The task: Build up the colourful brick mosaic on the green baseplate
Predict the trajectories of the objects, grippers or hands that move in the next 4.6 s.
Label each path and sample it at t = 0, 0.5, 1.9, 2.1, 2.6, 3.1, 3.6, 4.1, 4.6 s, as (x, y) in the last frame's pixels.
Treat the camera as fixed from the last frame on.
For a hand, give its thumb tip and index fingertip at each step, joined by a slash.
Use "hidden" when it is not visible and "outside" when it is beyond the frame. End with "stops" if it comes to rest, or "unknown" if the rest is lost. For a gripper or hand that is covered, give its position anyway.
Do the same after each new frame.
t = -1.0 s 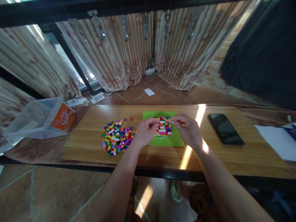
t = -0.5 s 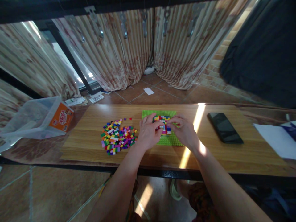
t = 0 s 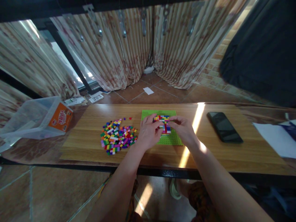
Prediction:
small yellow brick: hidden hidden (158, 124) (158, 124) (154, 122) (153, 123) (154, 122) (161, 122) (165, 123)
left hand: (161, 130)/(164, 126) (135, 124)/(139, 122) (160, 124)/(159, 125) (161, 125)/(159, 125) (158, 121)/(156, 123) (156, 122)/(153, 123) (156, 125)/(156, 123) (159, 125)/(162, 124) (163, 124)/(164, 125)
right hand: (168, 122)/(168, 120) (166, 123)/(168, 121) (158, 126)/(154, 124) (159, 126)/(156, 125) (169, 120)/(168, 119) (166, 124)/(165, 122) stops

